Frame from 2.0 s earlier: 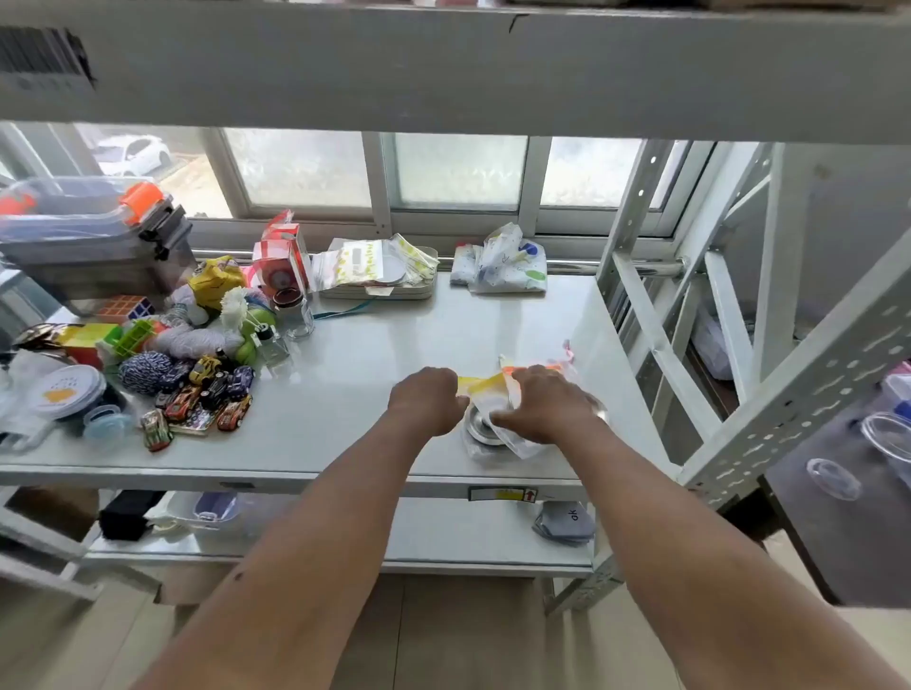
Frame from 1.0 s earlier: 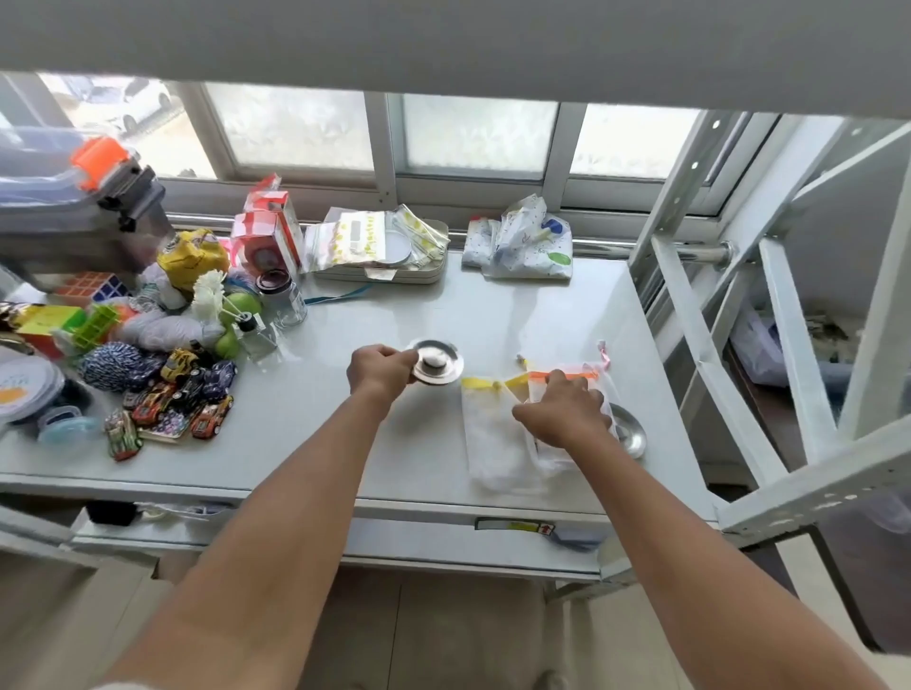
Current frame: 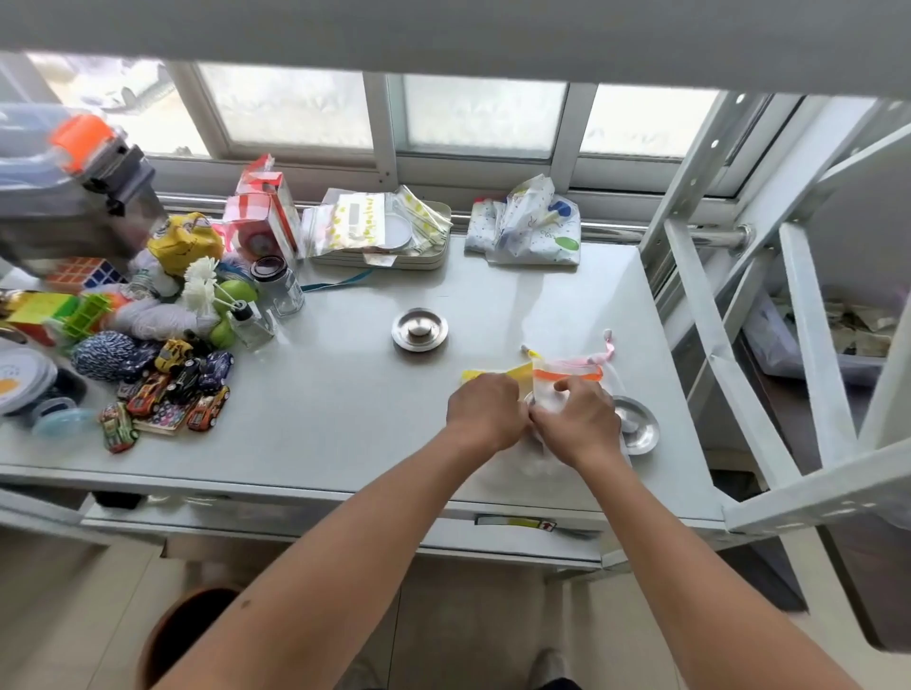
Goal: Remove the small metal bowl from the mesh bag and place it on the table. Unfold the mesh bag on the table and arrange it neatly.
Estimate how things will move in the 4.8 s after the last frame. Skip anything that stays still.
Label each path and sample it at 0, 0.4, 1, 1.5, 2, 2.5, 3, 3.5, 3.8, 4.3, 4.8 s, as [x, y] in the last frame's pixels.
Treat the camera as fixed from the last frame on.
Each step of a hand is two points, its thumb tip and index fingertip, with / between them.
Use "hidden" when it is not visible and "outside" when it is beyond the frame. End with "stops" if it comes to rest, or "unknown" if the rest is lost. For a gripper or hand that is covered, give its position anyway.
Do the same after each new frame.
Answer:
larger steel bowl: [632, 425] [632, 425] [632, 425] [629, 424] [627, 423] [646, 413] [465, 419] [406, 460] [397, 454] stops
yellow-trimmed mesh bag: [471, 378] [471, 378] [471, 378] [471, 378] [471, 378] [471, 378] [471, 378] [484, 409] [492, 428] [504, 457] [516, 435]
yellow-trimmed mesh bag with bead: [522, 381] [522, 381] [522, 381] [522, 381] [522, 381] [522, 381] [522, 381] [522, 381] [522, 381] [522, 381] [589, 396]
orange-trimmed mesh bag: [572, 413] [577, 411] [578, 400] [576, 415] [576, 415] [576, 415] [576, 415] [576, 415] [576, 415] [591, 407] [607, 415]
pink-trimmed mesh bag: [599, 364] [599, 364] [599, 364] [599, 364] [599, 364] [599, 364] [599, 364] [599, 364] [599, 364] [642, 428] [621, 401]
left hand: [523, 394]/[512, 403] [543, 410]/[528, 411] [379, 383]/[380, 381] [388, 376]/[388, 374] [396, 358]/[395, 372] [378, 362]/[381, 379] [393, 388]/[383, 401] [395, 385]/[385, 393] [387, 376]/[377, 383] [509, 409]/[480, 402] [508, 374]/[480, 369]
right hand: [530, 402]/[552, 393] [547, 393]/[553, 397] [558, 387]/[561, 388] [634, 392]/[646, 390] [661, 417]/[659, 409] [668, 420]/[675, 427] [499, 406]/[486, 410] [434, 438]/[433, 445] [447, 409]/[458, 428] [567, 408]/[593, 395] [598, 394]/[610, 404]

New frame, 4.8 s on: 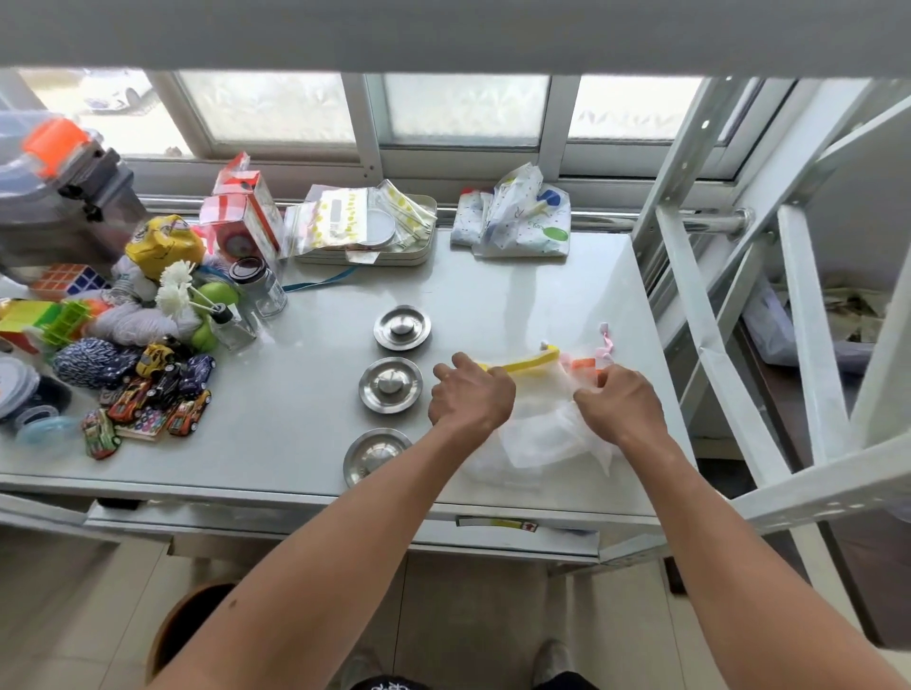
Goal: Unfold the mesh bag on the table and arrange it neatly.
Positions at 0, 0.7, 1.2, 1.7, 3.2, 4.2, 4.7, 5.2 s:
yellow-trimmed mesh bag: [498, 434] [491, 384] [489, 376] [485, 344] [477, 320] stops
yellow-trimmed mesh bag with bead: [535, 405] [512, 355] [514, 355] [557, 333] stops
orange-trimmed mesh bag: [591, 413] [601, 454] [579, 454] [579, 454] [588, 445] [493, 443] [464, 437] [477, 438]
pink-trimmed mesh bag: [604, 398] [586, 404] [619, 404] [619, 404] [627, 407] [611, 444] [597, 456] [576, 461]
left hand: [488, 372]/[462, 367] [486, 341]/[462, 325] [470, 344]/[473, 344] [467, 325]/[446, 308] [575, 436]/[539, 422] [529, 483]/[518, 438] [527, 469]/[504, 421] [562, 505]/[560, 454]
right hand: [582, 391]/[595, 400] [606, 440]/[601, 430] [535, 359]/[546, 368] [585, 349]/[584, 359] [577, 339]/[587, 336] [615, 372]/[633, 365] [603, 394]/[623, 382] [557, 373]/[576, 349]

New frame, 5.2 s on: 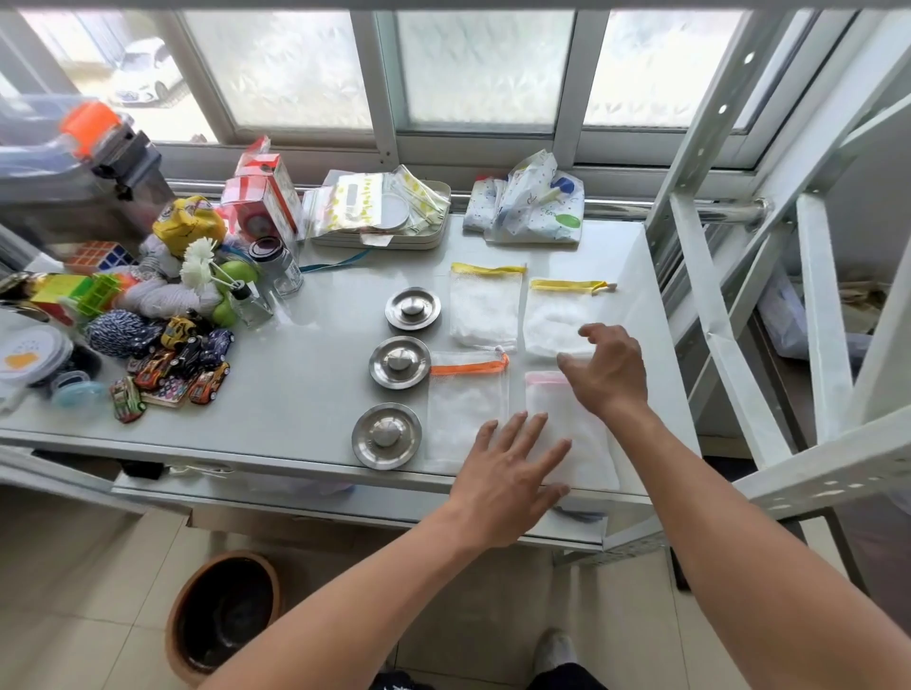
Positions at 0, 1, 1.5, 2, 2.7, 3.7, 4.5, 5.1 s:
left hand: [562, 481]/[563, 433] [554, 475]/[551, 420] [495, 358]/[492, 349] [476, 333]/[483, 327] [476, 368]/[473, 356] [546, 461]/[544, 432] [560, 466]/[558, 443] [563, 470]/[555, 445]
right hand: [563, 355]/[583, 332] [592, 360]/[601, 343] [567, 356]/[577, 334] [559, 343]/[560, 332] [612, 372]/[618, 356] [592, 390]/[605, 385] [581, 348]/[586, 329] [583, 345]/[583, 339]

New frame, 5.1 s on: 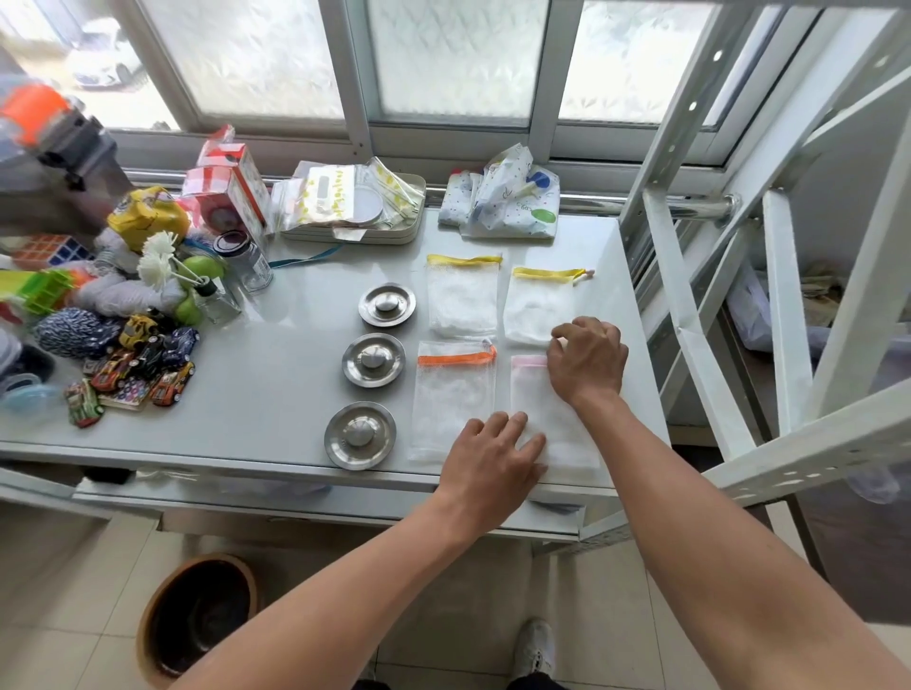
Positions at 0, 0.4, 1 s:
left hand: [538, 466]/[530, 440] [504, 439]/[481, 389] [502, 445]/[482, 391]
right hand: [557, 340]/[557, 334] [540, 394]/[576, 364] [517, 408]/[545, 374]

